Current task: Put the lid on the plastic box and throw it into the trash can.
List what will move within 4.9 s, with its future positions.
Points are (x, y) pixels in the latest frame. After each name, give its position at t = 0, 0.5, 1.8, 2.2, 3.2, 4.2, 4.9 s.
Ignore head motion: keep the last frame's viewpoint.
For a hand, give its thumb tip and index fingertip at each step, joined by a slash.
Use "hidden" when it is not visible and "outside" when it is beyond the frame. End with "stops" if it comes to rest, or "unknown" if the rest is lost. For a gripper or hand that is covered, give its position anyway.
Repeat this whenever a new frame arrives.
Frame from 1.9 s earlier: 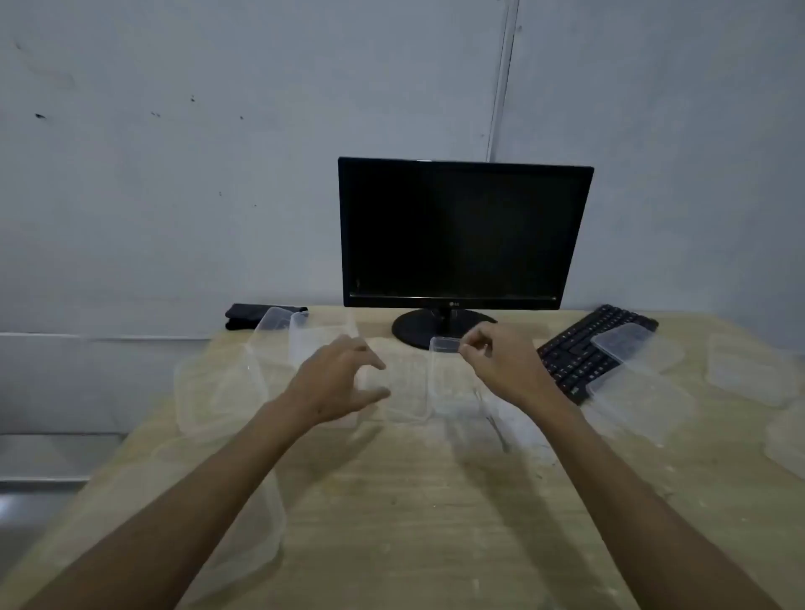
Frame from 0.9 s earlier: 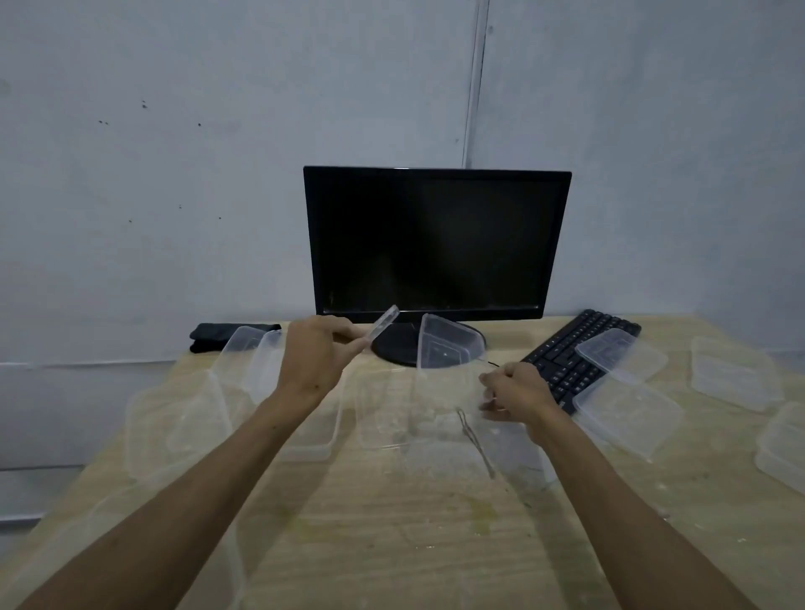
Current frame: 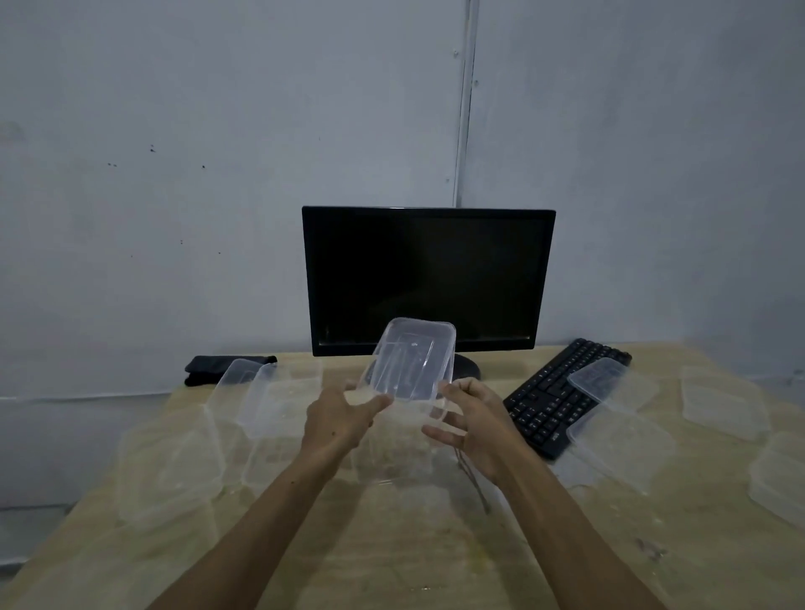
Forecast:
clear plastic box: (413, 376) (414, 379) (420, 401) (418, 384) (411, 352) (403, 390) (251, 428)
clear plastic lid: (409, 361) (413, 373) (420, 398) (418, 380) (411, 347) (400, 388) (248, 417)
left hand: (389, 390)/(359, 382) (396, 381)/(377, 413) (406, 319)/(413, 332) (391, 318)/(404, 341) (439, 380)/(404, 374) (384, 313)/(377, 337) (183, 346)/(220, 393)
right hand: (438, 384)/(442, 398) (437, 386)/(443, 395) (447, 317)/(429, 339) (450, 317)/(431, 364) (460, 333)/(434, 374) (442, 354)/(433, 413) (286, 357)/(285, 380)

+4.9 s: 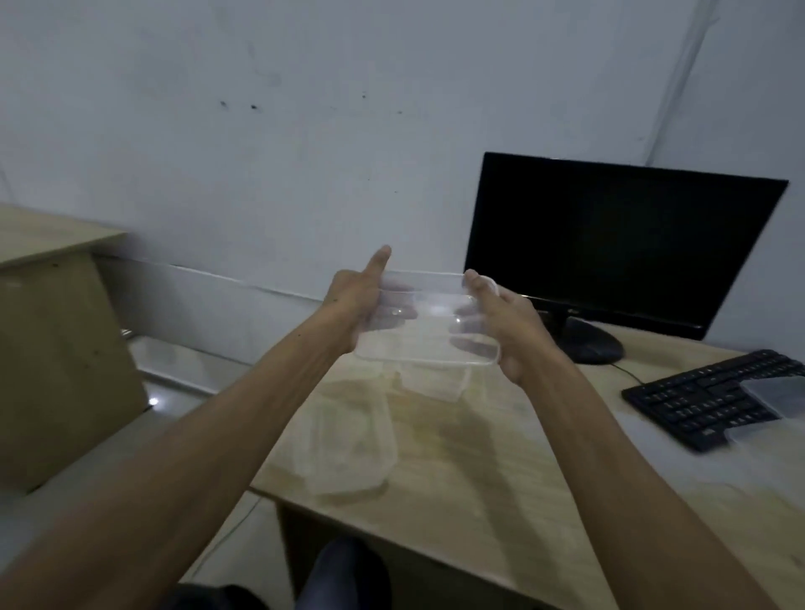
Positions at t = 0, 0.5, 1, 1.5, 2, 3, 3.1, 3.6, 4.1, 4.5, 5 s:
clear plastic box: (426, 322) (171, 410) outside hidden hidden hidden hidden hidden hidden hidden hidden
clear plastic lid: (426, 313) (165, 407) outside hidden hidden hidden hidden hidden hidden hidden hidden
clear plastic box: (348, 434) (348, 434) (348, 434) (348, 434) (348, 434) (396, 411) (395, 402) (414, 392) (405, 394) (411, 338) (524, 314)
clear plastic lid: (308, 434) (308, 434) (308, 434) (308, 434) (308, 434) (308, 434) (308, 434) (278, 424) (295, 339) (317, 204) (499, 298)
left hand: (393, 246)/(407, 291) (124, 419)/(166, 402) outside outside (154, 442)/(160, 441) (269, 372)/(262, 379) (274, 352)/(268, 359) (370, 442)/(339, 424) (310, 363)/(292, 362) (315, 171)/(320, 201) (466, 307)/(451, 316)
right hand: (467, 271)/(457, 293) (157, 384)/(200, 349) (149, 585)/(174, 541) outside/(194, 606) (133, 526)/(142, 524) (407, 375)/(411, 384) (413, 364)/(419, 375) (437, 354)/(446, 365) (433, 361)/(444, 369) (452, 323)/(449, 328) (555, 304)/(544, 306)

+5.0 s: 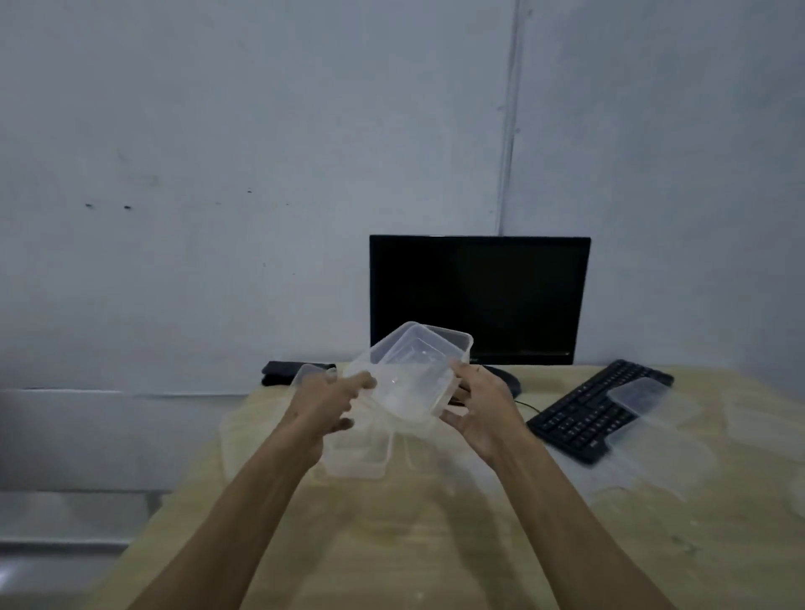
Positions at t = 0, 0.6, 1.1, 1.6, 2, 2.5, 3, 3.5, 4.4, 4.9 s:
clear plastic box: (425, 379) (438, 386) (432, 401) (438, 392) (410, 355) (407, 351) (402, 342) (380, 361) outside outside
clear plastic lid: (400, 369) (434, 378) (429, 395) (435, 385) (407, 351) (404, 348) (398, 340) (375, 359) outside outside
left hand: (373, 383)/(360, 394) (419, 378)/(402, 381) (402, 314)/(421, 341) (438, 344)/(435, 354) (421, 347)/(412, 363) (438, 396)/(435, 395) (386, 368)/(371, 373) (361, 395)/(352, 381) outside outside
right hand: (448, 364)/(441, 367) (470, 352)/(457, 366) (456, 356)/(452, 369) (476, 320)/(446, 362) (432, 363)/(426, 395) (453, 350)/(436, 392) (422, 372)/(397, 407) (390, 374)/(388, 384) outside outside

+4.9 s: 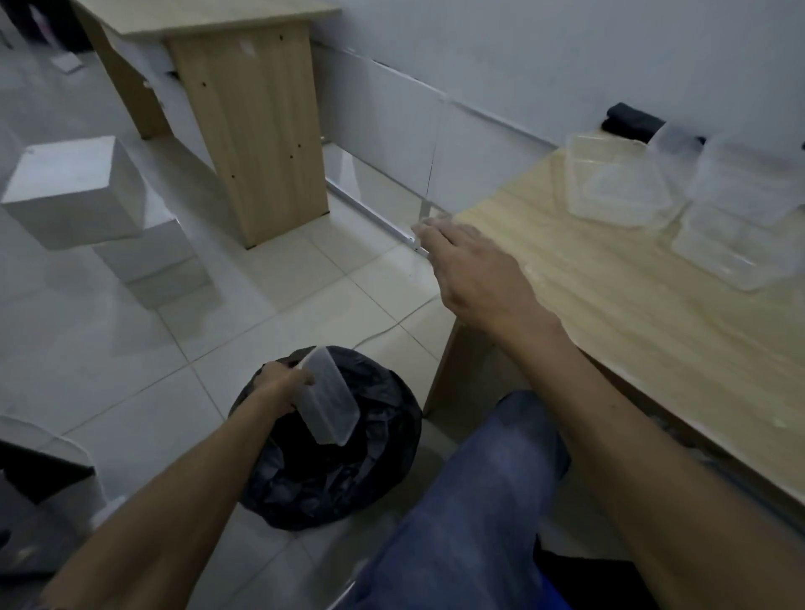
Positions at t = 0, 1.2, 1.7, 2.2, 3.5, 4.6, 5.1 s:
clear plastic box: (613, 180) (613, 180) (655, 192) (798, 144) (788, 184) outside outside
clear plastic lid: (634, 186) (634, 186) (643, 173) (795, 119) (727, 13) outside outside
left hand: (315, 381)/(298, 385) (620, 200)/(623, 164) (637, 186)/(636, 184) outside outside outside outside
right hand: (437, 254)/(419, 226) (714, 186)/(698, 173) (716, 215)/(721, 234) outside outside outside outside

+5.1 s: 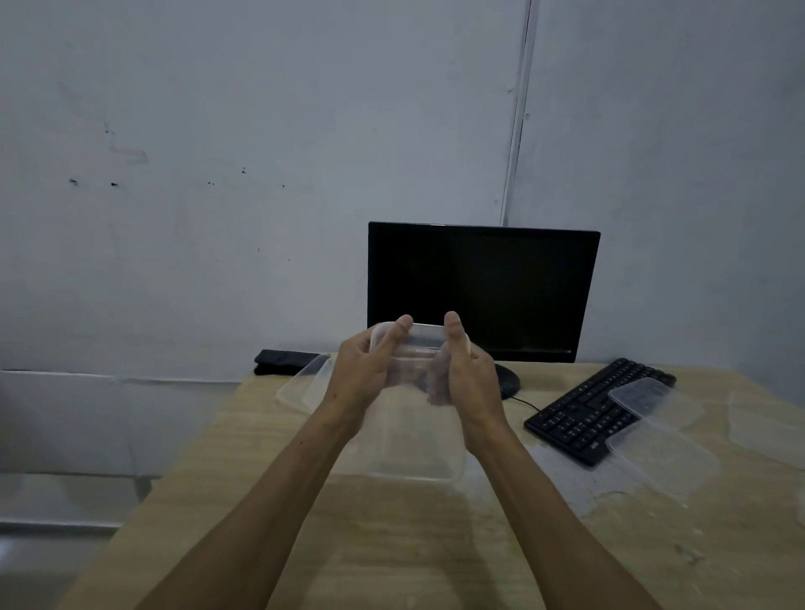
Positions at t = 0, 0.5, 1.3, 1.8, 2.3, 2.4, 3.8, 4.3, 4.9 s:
clear plastic box: (416, 404) (415, 370) (410, 351) (415, 380) (398, 400) (390, 405) outside outside hidden
clear plastic lid: (416, 400) (415, 365) (408, 347) (415, 375) (397, 396) (390, 401) outside outside hidden
left hand: (405, 319)/(417, 335) (430, 360)/(413, 378) (418, 405)/(419, 406) (380, 334)/(388, 380) (348, 340)/(370, 393) (363, 351)/(367, 390) outside outside (269, 448)/(269, 451)
right hand: (451, 319)/(428, 353) (453, 336)/(426, 369) (424, 375)/(420, 387) (461, 344)/(448, 354) (455, 342)/(434, 387) (452, 352)/(424, 392) outside/(76, 583) outside/(94, 572) (348, 423)/(356, 414)

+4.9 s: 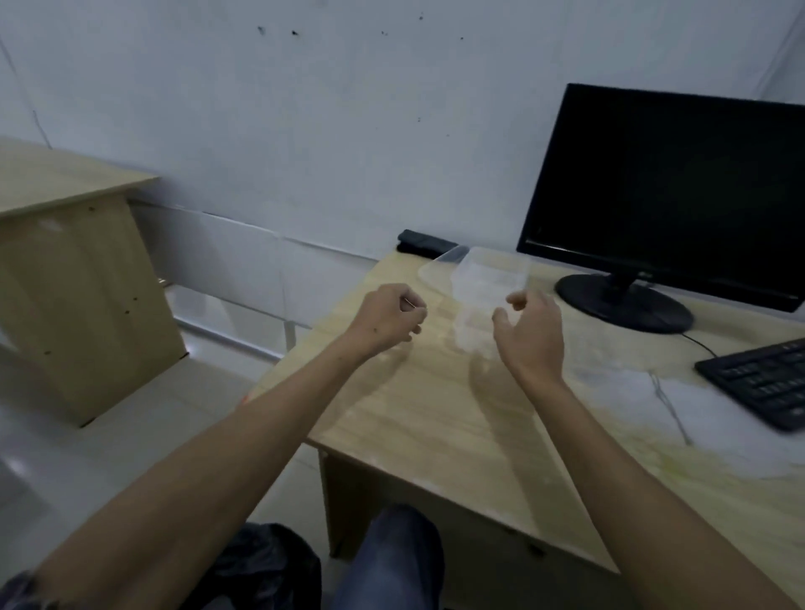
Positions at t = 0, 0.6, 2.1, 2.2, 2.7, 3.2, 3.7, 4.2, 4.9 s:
clear plastic box: (488, 278) (497, 295) (511, 220) (523, 220) (579, 229) (548, 241) (565, 251) (572, 244) (571, 242)
clear plastic lid: (444, 270) (448, 264) (480, 216) (497, 218) (555, 230) (529, 243) (540, 253) (549, 246) (544, 244)
left hand: (421, 312)/(419, 315) (475, 260)/(466, 290) (452, 237)/(450, 236) (473, 246)/(467, 244) (538, 271)/(510, 272) (536, 188)/(531, 220) (555, 195)/(563, 228) (597, 197)/(578, 223) (563, 190)/(588, 210)
right hand: (499, 309)/(507, 303) (517, 282)/(524, 303) (533, 254)/(533, 253) (545, 257)/(549, 251) (601, 256)/(602, 261) (603, 255)/(601, 271) (612, 262)/(609, 261) (558, 257)/(594, 245) (539, 269)/(587, 226)

